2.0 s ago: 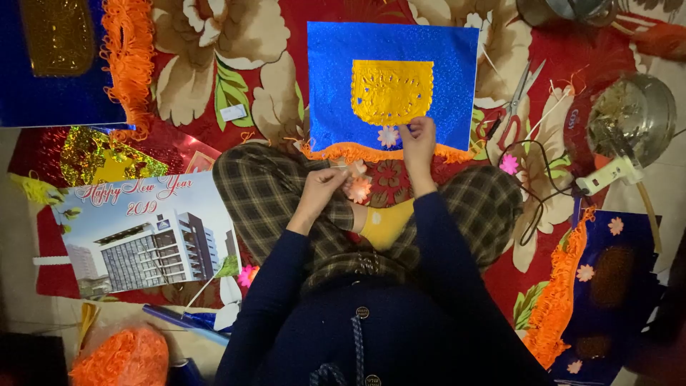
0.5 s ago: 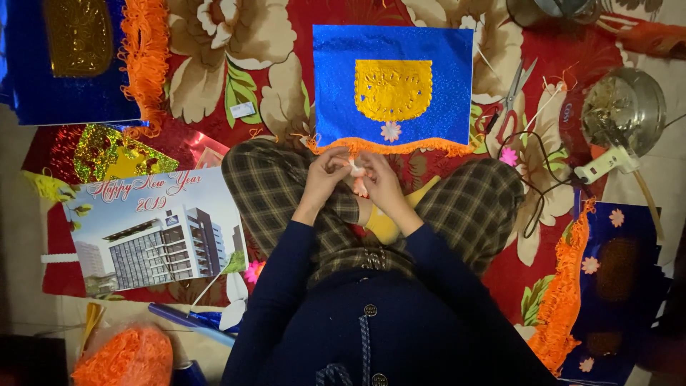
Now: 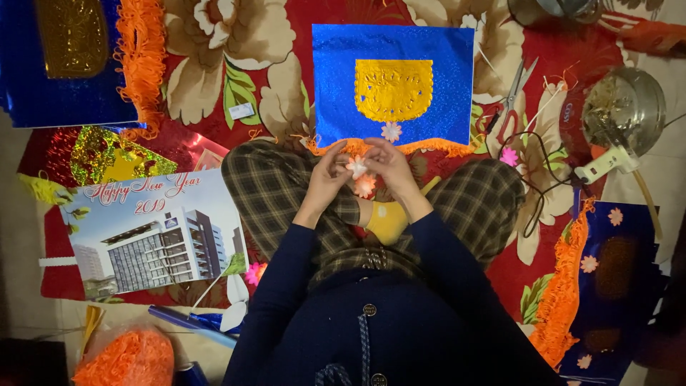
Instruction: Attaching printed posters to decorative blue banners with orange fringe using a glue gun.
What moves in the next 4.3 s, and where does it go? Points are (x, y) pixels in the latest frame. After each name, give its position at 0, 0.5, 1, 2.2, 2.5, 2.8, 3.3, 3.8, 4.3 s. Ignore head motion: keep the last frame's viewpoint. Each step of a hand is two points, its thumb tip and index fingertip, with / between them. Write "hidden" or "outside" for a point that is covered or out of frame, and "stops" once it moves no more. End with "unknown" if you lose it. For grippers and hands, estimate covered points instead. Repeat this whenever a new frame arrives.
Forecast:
blue fringed banner with gold emblem and flowers: (392, 88) (392, 88) (392, 88) (392, 88) (392, 88) (392, 88) (392, 88) (377, 94) (394, 76)
pale pink paper flower: (357, 166) (354, 171) (341, 133) (338, 108) (330, 109) (330, 109) (330, 109) (308, 94) (326, 85)
left hand: (350, 171)/(345, 142) (349, 174)/(353, 147) (281, 152)/(282, 138) (293, 142)/(296, 136) (290, 145)/(293, 139) (292, 152)/(295, 146) (295, 168)/(294, 168) (309, 145)/(300, 142) (310, 131)/(310, 124)
right hand: (364, 163)/(367, 139) (355, 173)/(356, 169) (342, 133)/(347, 130) (347, 99)/(352, 93) (412, 130)/(407, 122) (399, 151)/(392, 131) (406, 143)/(411, 128) (436, 127)/(453, 120) (466, 111)/(465, 111)

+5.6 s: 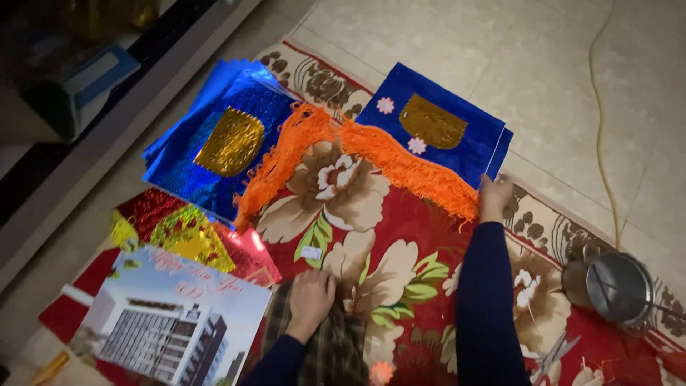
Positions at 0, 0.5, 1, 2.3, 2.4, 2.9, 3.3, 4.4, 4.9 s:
blue fringed banner with gold emblem and flowers: (432, 124) (451, 161) stops
pale pink paper flower: (385, 105) hidden hidden hidden hidden (402, 135) stops
stack of orange paper flowers: (382, 372) (382, 372) (394, 350) outside outside (395, 382) outside outside outside
left hand: (330, 277)/(326, 280) (342, 267)/(335, 273) (352, 292)/(352, 293) outside outside (389, 385)/(396, 376) outside/(206, 385) outside/(308, 377) outside
right hand: (484, 177)/(500, 176) (445, 313)/(451, 306) (391, 362)/(397, 343) outside/(454, 384) outside (422, 385)/(407, 377) (403, 373)/(403, 359) (393, 372)/(393, 366) outside

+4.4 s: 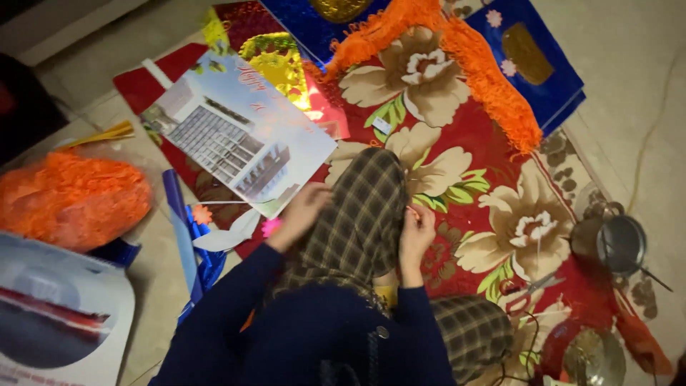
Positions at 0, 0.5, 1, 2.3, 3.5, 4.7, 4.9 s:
blue fringed banner with white back: (343, 13) (343, 13) (343, 13) (438, 47) (489, 260) (468, 245) (466, 241)
Happy New Year poster with Xaerus ad on back: (238, 132) (238, 132) (238, 132) (238, 132) (238, 132) (238, 132) (245, 149)
left hand: (332, 197)/(333, 189) (227, 192)/(226, 191) (304, 91)/(306, 88) (535, 160)/(523, 153) (434, 231)/(444, 217) (301, 212)/(294, 188) (304, 206)/(300, 181)
right hand: (407, 212)/(411, 205) (330, 221)/(327, 208) (331, 218)/(327, 211) (451, 217)/(492, 197) (561, 258)/(564, 255) (451, 271)/(453, 267) (440, 274)/(442, 268)

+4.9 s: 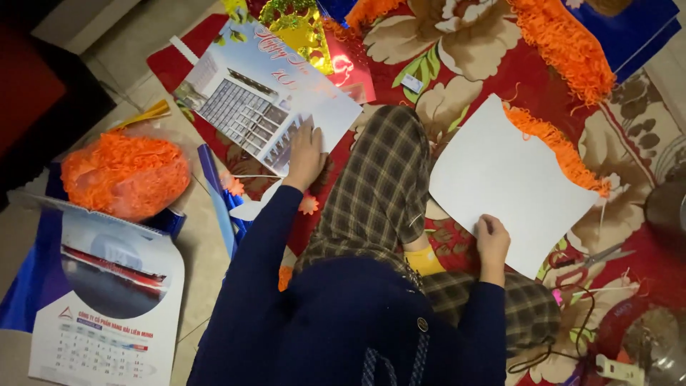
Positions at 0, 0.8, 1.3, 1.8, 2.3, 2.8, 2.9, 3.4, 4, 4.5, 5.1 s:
Happy New Year poster with Xaerus ad on back: (268, 99) (267, 96) (304, 114) (338, 139) (338, 138) (336, 141) (335, 141) (331, 138) (287, 58) (244, 84) (246, 64)
February calendar poster with red ship: hidden hidden hidden (354, 220) (355, 221) (354, 222) (354, 222) (374, 193) (342, 145) (432, 182) (516, 189)
left hand: (326, 152)/(319, 126) (321, 153)/(329, 144) (344, 147)/(347, 116) (388, 192)/(390, 168) (394, 194)/(389, 165) (391, 192)/(386, 163) (392, 192)/(387, 162) (371, 184)/(379, 165) (290, 113)/(291, 110) (223, 145)/(185, 138) (455, 157)/(459, 127)
right hand: (479, 222)/(482, 216) (481, 228)/(482, 223) (447, 210)/(443, 208) (392, 176)/(388, 168) (394, 182)/(389, 171) (394, 182)/(389, 171) (394, 182)/(389, 171) (391, 181)/(386, 179) (390, 182)/(386, 187) (518, 226)/(517, 218) (561, 260)/(578, 257)

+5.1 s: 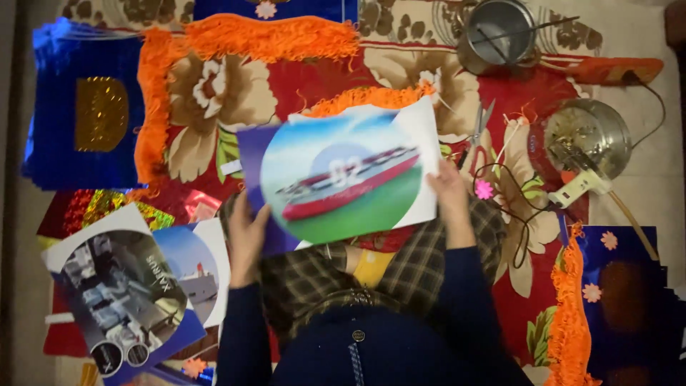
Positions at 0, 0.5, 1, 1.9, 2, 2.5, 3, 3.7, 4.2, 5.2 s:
blue fringed banner with white back: (359, 109) (366, 137) (362, 133) (360, 134) (360, 134) (360, 135) (362, 135) (358, 104) (321, 97) (330, 100)
February calendar poster with red ship: (341, 175) (371, 157) (367, 144) (363, 142) (364, 142) (363, 142) (364, 143) (359, 108) (328, 108) (337, 105)
left hand: (272, 208)/(255, 187) (315, 177)/(298, 162) (311, 165)/(295, 151) (304, 170)/(294, 154) (304, 170)/(294, 154) (304, 169)/(292, 154) (301, 173)/(294, 160) (307, 161)/(305, 157) (305, 165)/(296, 166) (320, 165)/(310, 168)
right hand: (429, 177)/(439, 160) (434, 159)/(443, 147) (429, 148)/(436, 134) (428, 145)/(434, 129) (428, 145)/(435, 129) (428, 146)/(438, 129) (430, 142)/(436, 138) (444, 84)/(450, 82) (474, 155)/(474, 154) (505, 206)/(527, 203)

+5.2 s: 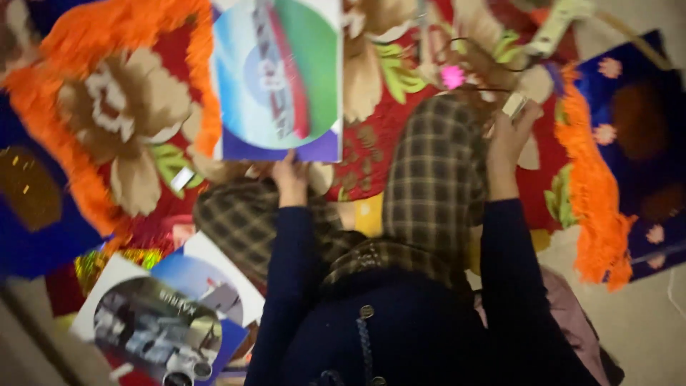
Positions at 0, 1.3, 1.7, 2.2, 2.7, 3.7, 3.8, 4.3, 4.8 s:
blue fringed banner with white back: (266, 73) (269, 83) (267, 84) (271, 82) (281, 77) (283, 81) (285, 81) (293, 73) (294, 76)
February calendar poster with red ship: (277, 75) (278, 84) (276, 85) (279, 82) (289, 77) (292, 80) (294, 80) (302, 69) (306, 73)
small white stapler: (514, 105) (329, 178) (343, 173) (351, 166) (360, 160) (333, 171) (329, 172) (348, 156) (318, 176)
left hand: (290, 148)/(284, 153) (306, 148)/(301, 159) (304, 147)/(298, 162) (307, 146)/(304, 153) (308, 151)/(306, 157) (305, 154)/(304, 162) (305, 154)/(305, 162) (291, 157)/(291, 164) (297, 159)/(295, 170)
right hand: (498, 113)/(523, 98) (316, 164)/(320, 165) (337, 149)/(341, 156) (342, 139)/(348, 147) (352, 135)/(358, 142) (319, 150)/(326, 156) (315, 149)/(323, 156) (335, 134)/(343, 139) (303, 154)/(308, 163)

